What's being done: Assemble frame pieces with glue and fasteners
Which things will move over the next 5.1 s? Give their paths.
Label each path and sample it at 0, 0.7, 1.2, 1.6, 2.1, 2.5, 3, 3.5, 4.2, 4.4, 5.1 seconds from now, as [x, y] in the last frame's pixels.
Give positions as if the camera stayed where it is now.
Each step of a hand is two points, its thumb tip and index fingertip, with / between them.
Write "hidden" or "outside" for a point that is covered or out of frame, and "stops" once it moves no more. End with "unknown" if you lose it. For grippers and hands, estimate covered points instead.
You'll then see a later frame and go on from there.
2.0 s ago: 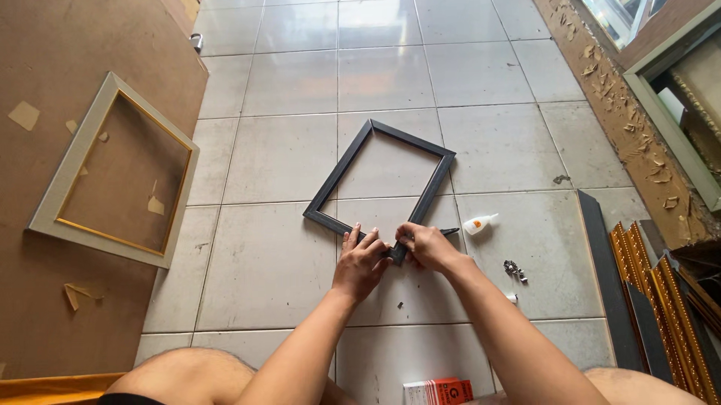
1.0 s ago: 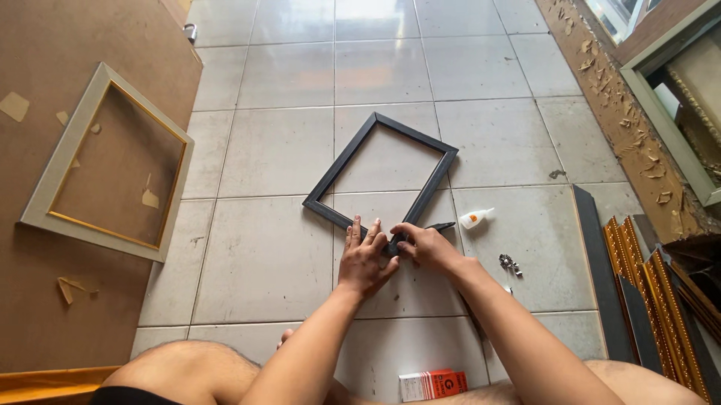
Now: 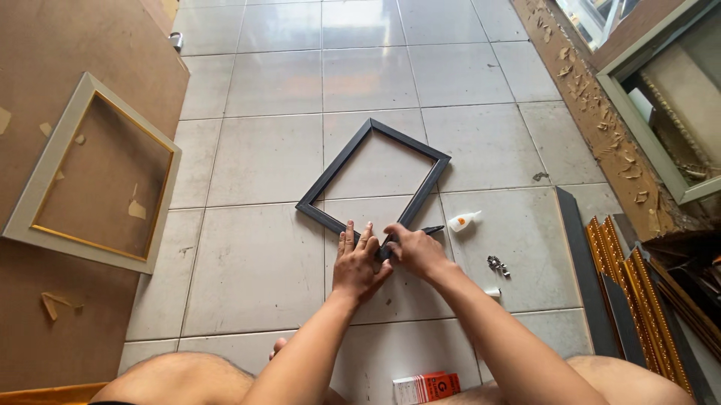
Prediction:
small white glue bottle: [462, 222] [473, 213] [402, 246] [400, 253] [401, 256] [403, 252] [406, 249] [401, 259] stops
left hand: [388, 265]/[376, 251] [388, 265]/[376, 252] [388, 266]/[376, 252] [373, 259]/[377, 247] [377, 255]/[380, 246] [391, 262]/[379, 247] stops
right hand: [391, 243]/[387, 233] [463, 216]/[475, 219] [392, 247]/[396, 247] [390, 254]/[400, 255] [392, 261]/[402, 260] [393, 256]/[402, 258] [399, 255]/[407, 252] [398, 264]/[404, 265] [395, 261]/[400, 259] [395, 262]/[401, 260] [398, 264]/[402, 265]

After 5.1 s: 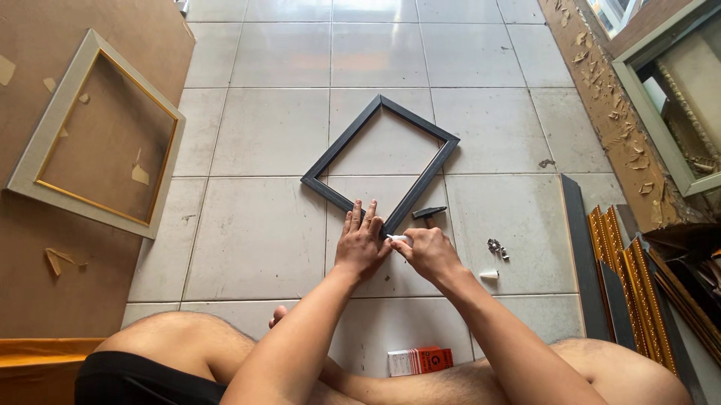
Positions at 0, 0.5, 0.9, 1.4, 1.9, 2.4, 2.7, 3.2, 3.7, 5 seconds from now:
black picture frame: [381, 164] [380, 165] [381, 165] [382, 164] [378, 159] [379, 160] [379, 161] [377, 153] [375, 149] [372, 157]
small white glue bottle: [400, 239] [399, 236] [402, 233] [475, 202] stops
left hand: [389, 242]/[380, 225] [390, 243]/[380, 226] [390, 242]/[380, 225] [389, 244]/[380, 225] [365, 224]/[375, 214] [366, 226]/[375, 216] [370, 227]/[378, 216] [378, 211]/[384, 200] [379, 205]/[386, 195] [365, 222]/[373, 214]
right hand: [397, 241]/[402, 243] [396, 239]/[402, 241] [396, 233]/[403, 238] [473, 208]/[479, 199] [391, 258]/[382, 235] [400, 254]/[389, 236] [402, 242]/[394, 225] [393, 211]/[395, 208] [398, 208]/[394, 199] [398, 244]/[389, 233]

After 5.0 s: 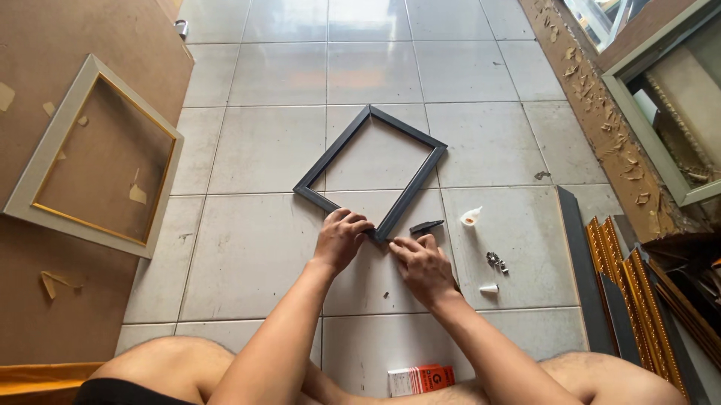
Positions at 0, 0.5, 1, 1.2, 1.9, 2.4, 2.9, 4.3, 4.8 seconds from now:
left hand: [365, 236]/[373, 228] [369, 237]/[378, 230] [374, 257]/[378, 237] [372, 262]/[378, 242] [376, 270]/[383, 244] [376, 271]/[386, 245] [375, 271]/[387, 246] [377, 273]/[388, 245] [375, 271]/[381, 242]
right hand: [399, 258]/[390, 247] [404, 263]/[390, 247] [509, 246]/[505, 240] [500, 252]/[495, 246] [500, 241]/[498, 240] [486, 245]/[485, 244] [418, 250]/[415, 232] [399, 237]/[397, 228] [401, 269]/[388, 249]

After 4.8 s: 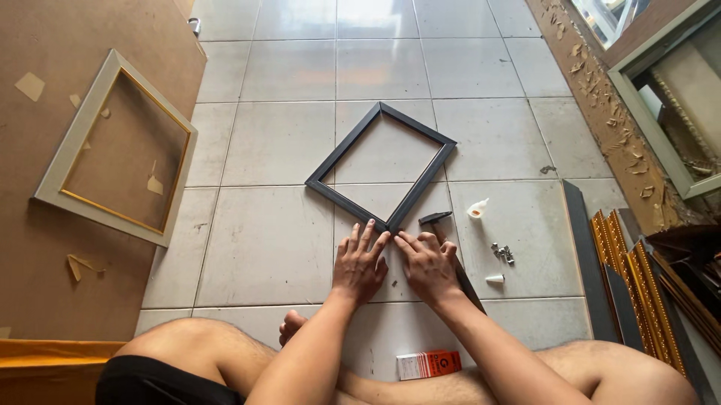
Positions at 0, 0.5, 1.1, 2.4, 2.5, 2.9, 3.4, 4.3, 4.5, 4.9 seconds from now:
hammer with wooden handle: [458, 268] [458, 268] [458, 268] [458, 259] [453, 254] [422, 257] [416, 259] stops
right hand: [408, 259]/[395, 241] [414, 255]/[404, 235] [393, 230]/[396, 227] [438, 243]/[449, 237] [434, 242]/[443, 234] [407, 240]/[402, 211] [400, 244]/[396, 219] [401, 243]/[399, 214] [401, 243]/[398, 215] [403, 241]/[404, 222]

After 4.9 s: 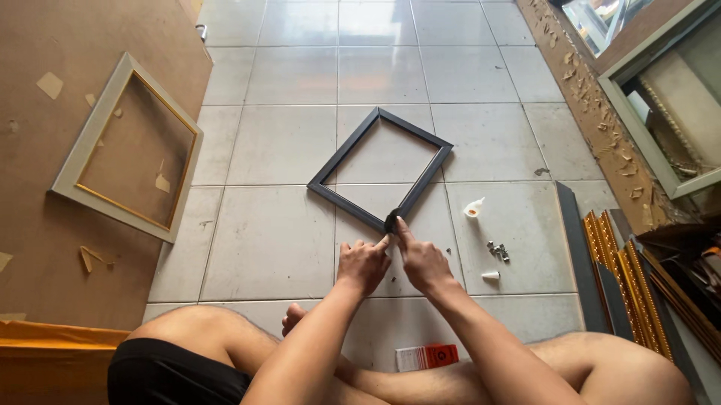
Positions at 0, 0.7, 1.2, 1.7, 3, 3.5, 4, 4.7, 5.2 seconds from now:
hammer with wooden handle: [415, 253] [445, 271] stops
left hand: [385, 257]/[391, 238] [375, 241]/[380, 217] [374, 241]/[375, 212] [374, 243]/[378, 217] [376, 243]/[378, 215] stops
right hand: [403, 236]/[404, 219] [404, 242]/[398, 223] [403, 261]/[400, 262] [388, 271]/[394, 269] [492, 231]/[490, 227] [466, 232]/[462, 228] [463, 236]/[464, 235] [394, 212]/[390, 209] [387, 217]/[381, 198]

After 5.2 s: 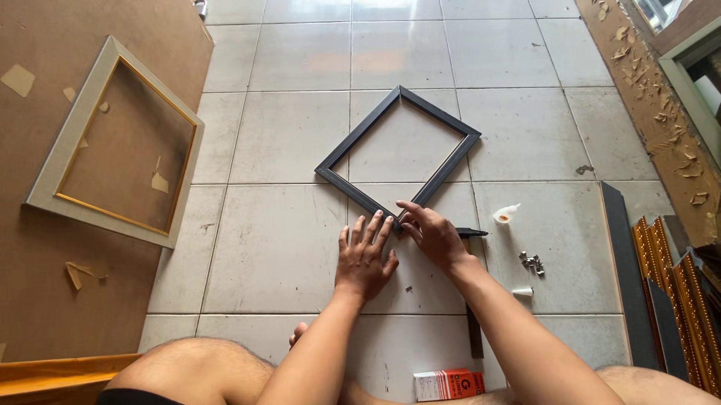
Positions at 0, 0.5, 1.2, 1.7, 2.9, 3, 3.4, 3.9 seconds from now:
hammer with wooden handle: [471, 292] [471, 292] [443, 258] [439, 252] [430, 268] [430, 258] [430, 266] [430, 269]
right hand: [403, 224]/[397, 204] [420, 217]/[420, 197] [437, 250]/[433, 218] [430, 245]/[431, 214] [418, 256]/[409, 225] [417, 249]/[410, 217] [417, 254]/[406, 224] [419, 256]/[407, 225]

